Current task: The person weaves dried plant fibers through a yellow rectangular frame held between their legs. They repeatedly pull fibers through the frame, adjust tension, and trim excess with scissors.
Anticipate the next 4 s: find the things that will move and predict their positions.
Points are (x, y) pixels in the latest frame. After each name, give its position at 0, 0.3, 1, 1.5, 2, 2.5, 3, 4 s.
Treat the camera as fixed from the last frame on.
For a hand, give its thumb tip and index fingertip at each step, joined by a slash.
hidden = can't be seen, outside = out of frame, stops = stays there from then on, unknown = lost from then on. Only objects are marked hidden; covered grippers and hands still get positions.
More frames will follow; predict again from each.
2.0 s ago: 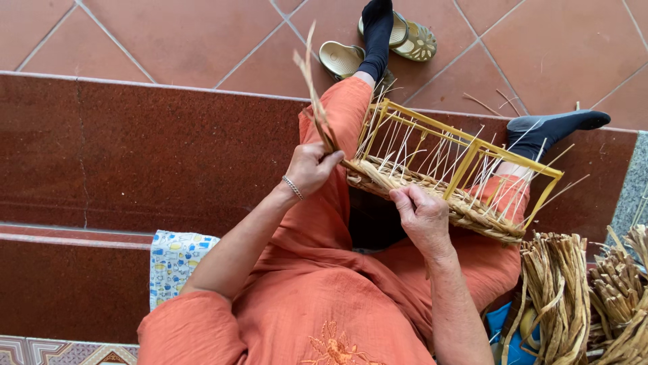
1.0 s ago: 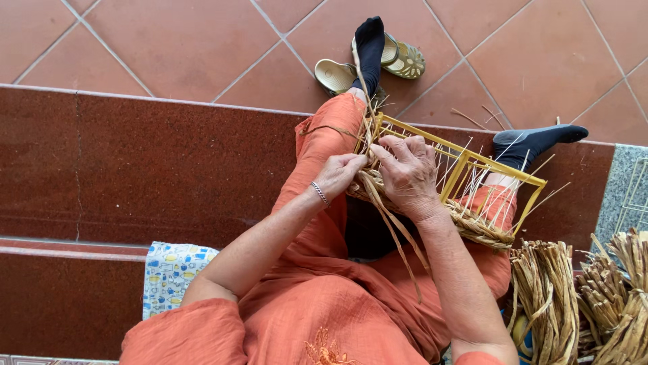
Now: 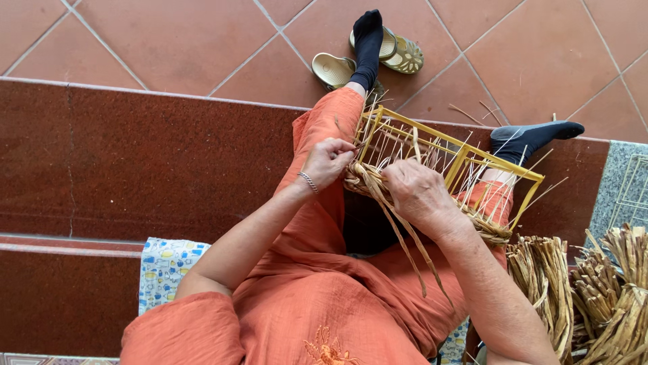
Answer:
yellow basket frame with woven base: (440, 177) (443, 175) (437, 180) (438, 182) (445, 185) (438, 185) (433, 184) (364, 131)
left hand: (353, 155)/(355, 149) (357, 155)/(362, 144) (371, 175)/(366, 171) (361, 177)/(369, 172) (372, 188)/(381, 169) (367, 173)/(371, 156) (379, 171)/(374, 170) (302, 135)/(297, 128)
right hand: (392, 179)/(390, 179) (401, 202)/(413, 204) (423, 236)/(442, 225) (385, 208)/(389, 198) (398, 186)/(407, 184) (391, 201)/(404, 204) (383, 216)/(390, 212) (409, 262)/(410, 264)

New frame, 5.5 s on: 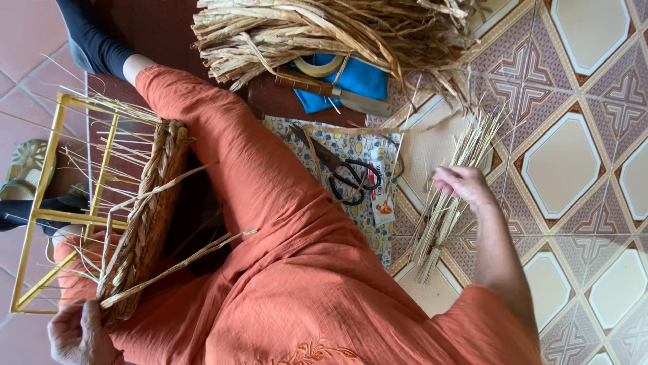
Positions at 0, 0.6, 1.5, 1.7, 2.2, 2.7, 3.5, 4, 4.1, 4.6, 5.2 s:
yellow basket frame with woven base: (106, 208) (86, 196) (120, 185) (114, 194) stops
thin pale stick: hidden hidden (226, 164) (208, 200) (212, 221) (214, 232) (194, 232) (217, 224) (207, 228) (132, 308) outside
long thin pale stick: hidden hidden (189, 113) (143, 160) (197, 170) (338, 165) stops
short thin pale stick: hidden hidden (260, 150) (238, 178) hidden hidden (228, 239) (213, 158) hidden hidden hidden
left hand: (90, 303)/(84, 309) (76, 296)/(68, 298) (70, 295)/(41, 297) (195, 246)/(188, 224) (124, 243)/(133, 230) (132, 237)/(142, 223) (161, 224)/(169, 210) (201, 220)/(211, 214) (183, 224)/(191, 216) (97, 318)/(93, 309) (98, 338)/(92, 329)
right hand: (434, 177)/(440, 184) (414, 211)/(419, 215) (311, 187)/(310, 181) (294, 205)/(291, 200) (318, 193)/(317, 186) (434, 176)/(443, 170) (274, 230)/(270, 231) (277, 199)/(278, 199) (317, 173)/(316, 170) (373, 171)/(374, 163) (129, 321)/(124, 322)

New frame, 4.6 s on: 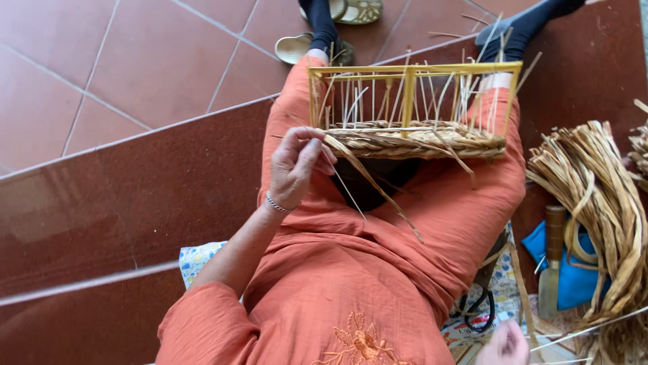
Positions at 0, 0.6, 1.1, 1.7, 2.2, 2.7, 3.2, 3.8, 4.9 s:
thin pale stick: (334, 170) (187, 82) (248, 56) (259, 58) (274, 31) (269, 23) (268, 20) stops
left hand: (315, 145)/(321, 138) (291, 150)/(295, 141) (296, 105)/(295, 99) (296, 90)/(297, 90) (312, 100)/(310, 97) (318, 111)/(313, 98) (319, 125)/(306, 94) (342, 127)/(339, 129) (337, 134)/(335, 124)
right hand: (501, 308)/(506, 304) (322, 173)/(319, 169) (325, 165)/(322, 153) (322, 146)/(327, 134) (314, 164)/(312, 150) (352, 121)/(351, 109) (346, 126)/(352, 122) (347, 131)/(355, 127) (361, 110)/(368, 111)

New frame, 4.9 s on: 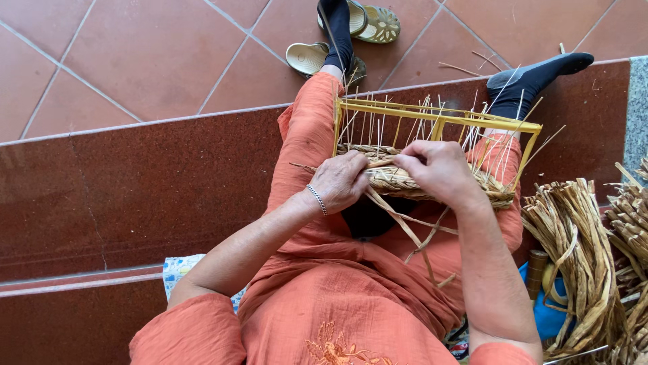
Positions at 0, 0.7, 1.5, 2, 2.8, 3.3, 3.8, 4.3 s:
yellow basket frame with woven base: (430, 154) (431, 150) (425, 154) (425, 153) (427, 155) (413, 142) (403, 136) (429, 159)
black-handled scissors: hidden hidden hidden hidden hidden hidden (453, 305) (468, 319)
left hand: (370, 177)/(368, 166) (360, 161)/(358, 152) (376, 165)/(370, 166) (359, 186)/(379, 163) (373, 178)/(372, 175) (372, 170)/(381, 154) (367, 165)/(371, 146) (335, 104)/(337, 100)
right hand: (398, 160)/(403, 160) (381, 183)/(390, 182) (376, 208)/(382, 202) (398, 178)/(397, 171) (391, 175)/(409, 179) (454, 224)/(469, 217) (458, 320)/(462, 318) (448, 335)/(467, 332)

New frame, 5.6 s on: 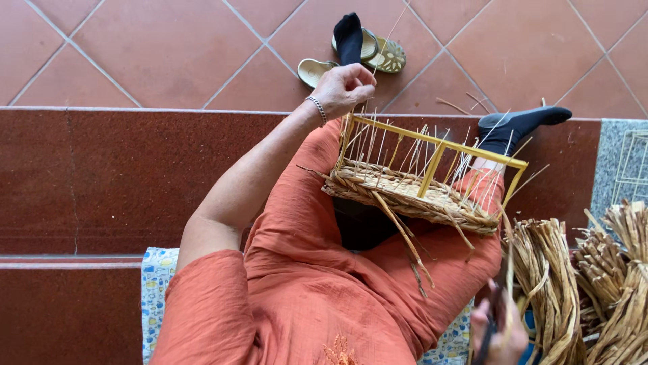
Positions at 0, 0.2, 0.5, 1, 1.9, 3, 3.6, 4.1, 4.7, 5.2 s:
yellow basket frame with woven base: (427, 174) (427, 174) (427, 174) (427, 174) (427, 174) (418, 171) (416, 172) (415, 173) (416, 172) (410, 173)
black-handled scissors: (493, 314) (446, 212) (413, 168) (399, 159) (392, 167) hidden (473, 305) stops
thin pale stick: (377, 66) (373, 64) (388, 54) (394, 59) hidden hidden hidden hidden hidden hidden
dried fiber strand: (508, 248) (451, 171) (411, 129) (399, 132) (401, 128) (485, 340) (506, 315) stops
left hand: (369, 90)/(367, 86) (371, 85)/(370, 81) (375, 82)/(375, 81) (379, 83)/(384, 79) (386, 73)/(382, 73) (379, 174)/(379, 166) (387, 172)/(389, 163) (385, 171)/(386, 165) (374, 172)/(372, 143) (379, 178)/(377, 174)
right hand: (463, 305)/(483, 285) (429, 235)/(454, 203) (400, 190)/(424, 159) (385, 176)/(409, 150) (377, 170)/(402, 162) (449, 338)/(453, 342) (401, 236)/(424, 221) (368, 223)/(371, 203) (409, 199)/(415, 189) (397, 219)/(404, 208)

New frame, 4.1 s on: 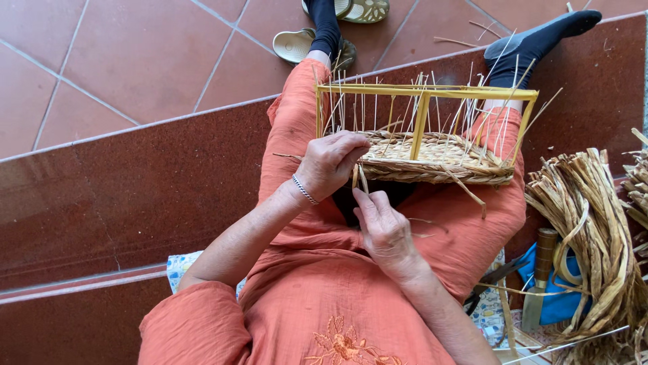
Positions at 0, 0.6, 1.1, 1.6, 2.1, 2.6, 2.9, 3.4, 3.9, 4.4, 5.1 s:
yellow basket frame with woven base: (418, 137) (419, 134) (416, 138) (420, 134) (412, 124) (416, 126) (411, 130) stops
long dried fiber strand: hidden hidden hidden hidden (423, 177) (424, 170) (424, 175) (408, 168) (414, 167) (416, 167) (420, 163)
left hand: (364, 150)/(364, 144) (351, 155)/(336, 126) (367, 156)/(363, 153) (361, 161)/(358, 153) (354, 161)/(356, 156) (359, 161)/(362, 152) (351, 161)/(351, 152) (349, 174)/(353, 166) (348, 177)/(352, 171) (355, 149)/(360, 137) (356, 147)/(364, 138)
right hand: (360, 209)/(357, 189) (404, 173)/(407, 162) (392, 198)/(395, 186) (401, 169)/(406, 163) (512, 181)/(510, 187) (560, 231)/(556, 231) (484, 206)/(486, 202) (391, 163)/(403, 167) (366, 163)/(383, 167) (348, 195)/(377, 189) (393, 159)/(393, 150)

